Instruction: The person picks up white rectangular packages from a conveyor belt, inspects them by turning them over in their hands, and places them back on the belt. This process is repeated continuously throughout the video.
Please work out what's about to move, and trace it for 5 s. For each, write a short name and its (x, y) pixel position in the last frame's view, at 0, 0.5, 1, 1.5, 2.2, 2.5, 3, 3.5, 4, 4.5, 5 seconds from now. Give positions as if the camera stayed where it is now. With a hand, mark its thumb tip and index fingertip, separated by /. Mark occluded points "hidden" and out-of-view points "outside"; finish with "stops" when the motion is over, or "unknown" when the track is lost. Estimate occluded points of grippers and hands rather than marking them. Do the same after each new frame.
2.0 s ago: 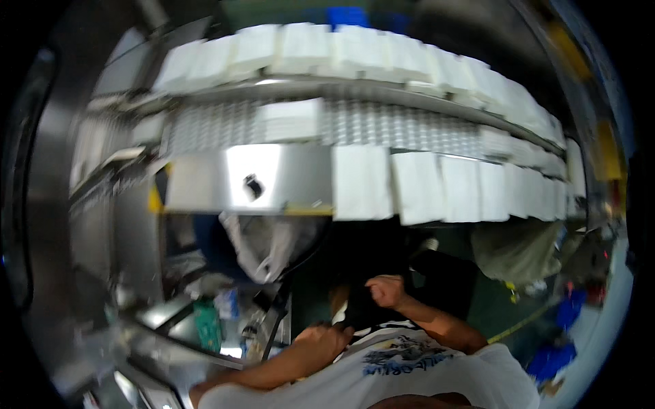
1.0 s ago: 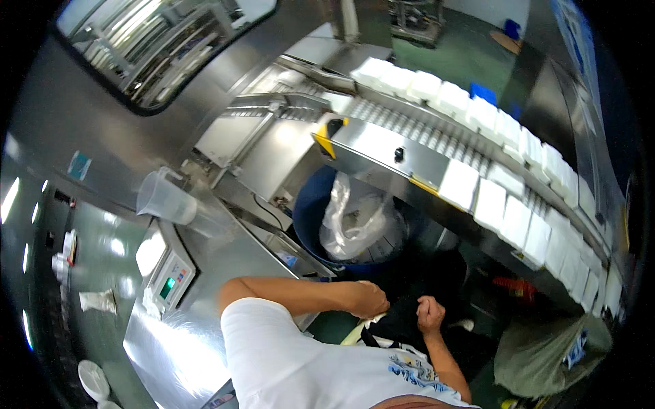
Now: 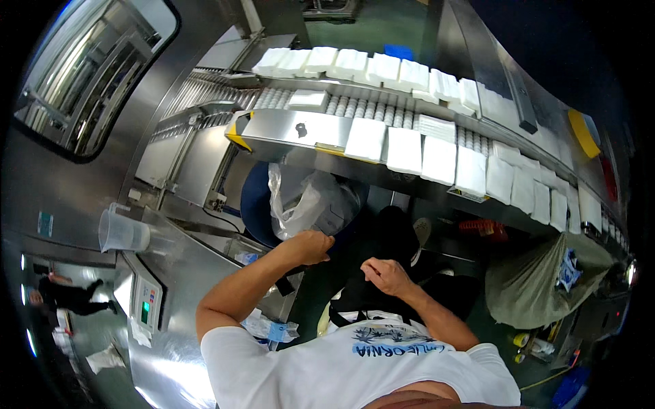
white folded wipe stack: hidden hidden (217, 97) (217, 97) (366, 117) (420, 207) (510, 283) (526, 310) (477, 287) (399, 250) (368, 247)
left hand: (326, 260)/(325, 246) (332, 282)/(333, 267) (337, 291)/(338, 279) (334, 293)/(336, 279) (356, 271)/(362, 248) (370, 233)/(379, 187) (476, 257)/(481, 242) (500, 291)/(501, 277) (469, 286)/(473, 252) (383, 255)/(380, 222) (351, 255)/(351, 224)
right hand: (367, 269)/(366, 269) (421, 190)/(417, 183) (338, 107)/(338, 104) (309, 99)/(327, 105) (377, 112)/(382, 111) (434, 198)/(434, 187) (512, 266)/(507, 259) (516, 306)/(521, 293) (490, 283)/(491, 262) (405, 256)/(410, 238) (377, 258)/(380, 239)

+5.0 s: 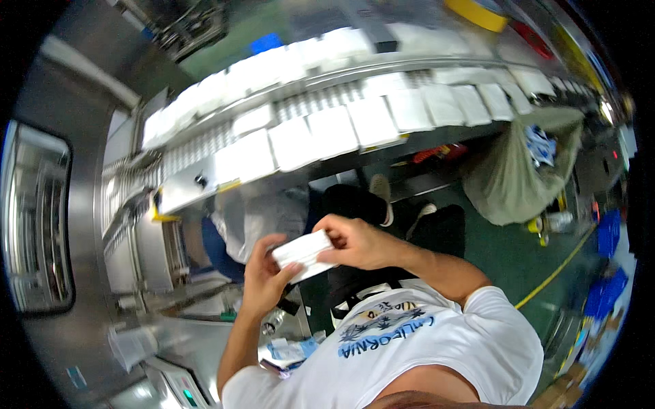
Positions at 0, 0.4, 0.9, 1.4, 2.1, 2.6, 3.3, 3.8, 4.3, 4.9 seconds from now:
white folded wipe stack: (304, 256) (281, 245) (271, 242) (195, 140) (301, 110) hidden hidden hidden hidden hidden
white folded wipe stack: (253, 120) (253, 120) (373, 81) (419, 83) (363, 207) (285, 252) (275, 256) (284, 256) (300, 269) (313, 254)
left hand: (300, 267)/(284, 239) (278, 256)/(256, 230) (264, 252)/(244, 230) (188, 141)/(176, 133) (276, 194)/(275, 161) (297, 258)/(289, 233) (298, 264)/(285, 236) (302, 265)/(288, 234) (313, 278)/(298, 241) (310, 276)/(306, 253)
right hand: (321, 258)/(316, 238) (324, 144)/(326, 143) (380, 75)/(391, 71) (429, 70)/(433, 57) (371, 215)/(367, 180) (295, 243)/(296, 219) (297, 268)/(297, 259) (294, 242)/(297, 231) (303, 278)/(292, 255) (316, 258)/(314, 235)

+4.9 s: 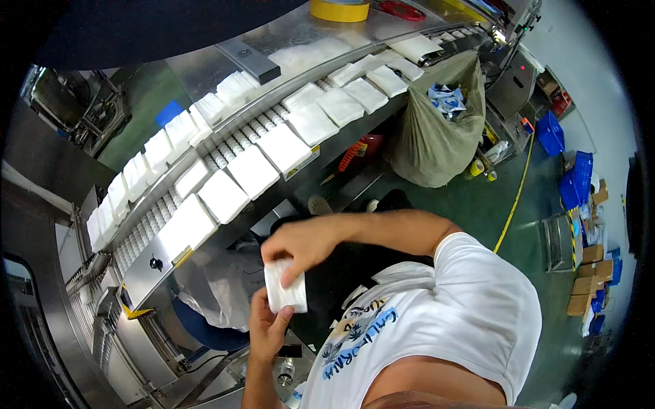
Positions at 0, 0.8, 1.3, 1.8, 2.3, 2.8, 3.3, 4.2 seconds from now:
white folded wipe stack: (286, 285) (253, 85) (246, 86) (246, 86) hidden hidden hidden hidden
left hand: (292, 307)/(279, 288) (298, 302)/(279, 280) (298, 302)/(279, 282) (303, 312)/(293, 300) (310, 323)/(306, 320) (324, 324)/(313, 330) (326, 325)/(314, 327) (326, 327)/(313, 324)
right hand: (289, 287)/(278, 268) (254, 94)/(259, 96) (242, 124)/(252, 106) (286, 273)/(285, 268) (291, 286)/(293, 282) (295, 279)/(298, 278) (297, 275)/(299, 275) (161, 203)/(182, 187)

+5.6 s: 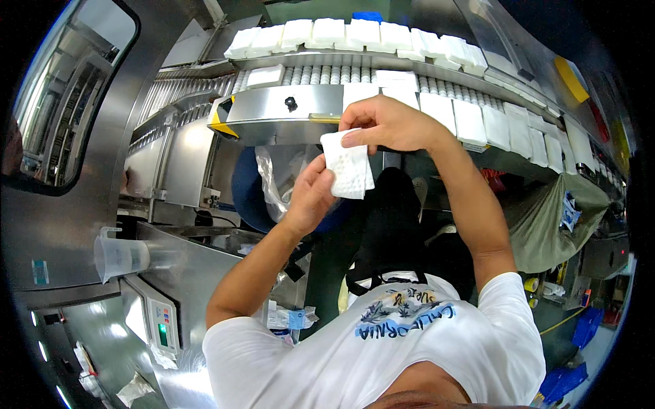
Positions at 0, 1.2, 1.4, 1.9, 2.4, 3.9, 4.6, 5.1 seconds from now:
white folded wipe stack: (347, 164) (344, 174) (342, 172) (340, 169) (344, 172) (397, 115) (372, 79) hidden
left hand: (326, 167)/(344, 153) (347, 179)/(344, 164) (344, 177)/(341, 162) (345, 178)/(340, 157) (348, 179)/(342, 162) (354, 197)/(343, 172) (366, 210)/(366, 202) (355, 234)/(362, 239)
right hand: (345, 138)/(344, 133) (358, 161)/(366, 156) (356, 160)/(362, 155) (352, 160)/(357, 153) (356, 152)/(362, 147) (411, 104)/(412, 104) (441, 119)/(442, 113) (454, 231)/(448, 224)

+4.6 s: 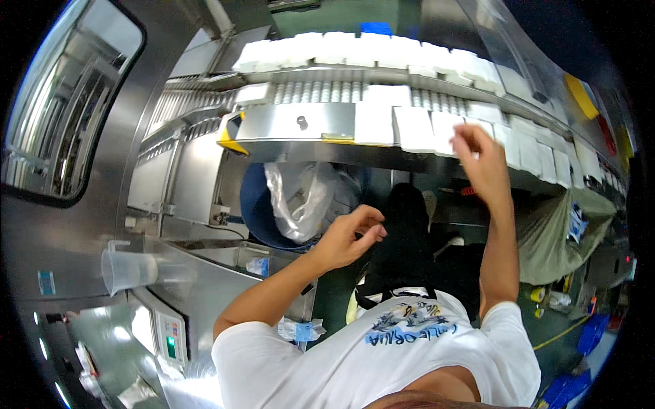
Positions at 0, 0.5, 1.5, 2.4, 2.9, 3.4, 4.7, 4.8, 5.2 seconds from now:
left hand: (379, 230)/(380, 221) (368, 253)/(374, 258) (371, 260)/(374, 261) (378, 262)/(382, 257) (377, 261)/(379, 257) (376, 268)/(379, 264) (365, 268)/(361, 266) (359, 261)/(356, 262) (350, 257)/(348, 261)
right hand: (455, 138)/(456, 131) (468, 256)/(462, 249) unknown

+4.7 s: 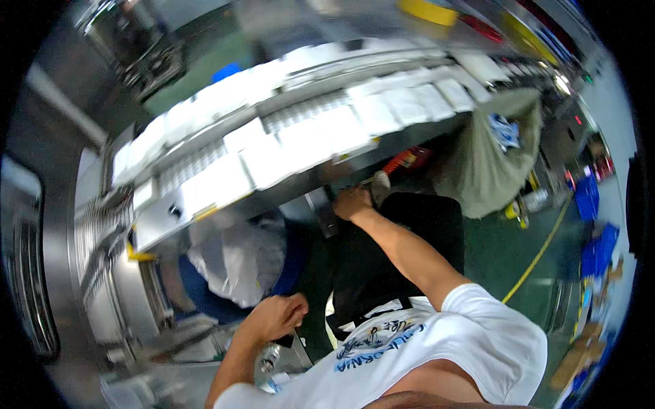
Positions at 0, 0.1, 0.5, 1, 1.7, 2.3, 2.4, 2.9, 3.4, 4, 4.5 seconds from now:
left hand: (305, 311)/(303, 311) (298, 307)/(298, 308) (293, 305)/(294, 309) (310, 318)/(307, 314) (344, 334)/(346, 328) (342, 329)/(340, 323) (339, 328)/(337, 322) (320, 338)/(322, 332) (312, 336)/(316, 328) (313, 338)/(316, 331) (324, 336)/(323, 334)
right hand: (337, 203)/(345, 201) (340, 199)/(346, 199) (329, 208)/(334, 203) (298, 213)/(304, 214) (299, 206)/(304, 207) (300, 204)/(305, 206) (301, 202)/(306, 204) (285, 213)/(292, 207) (290, 208)/(295, 205) (290, 213)/(291, 206) (293, 210)/(299, 208)

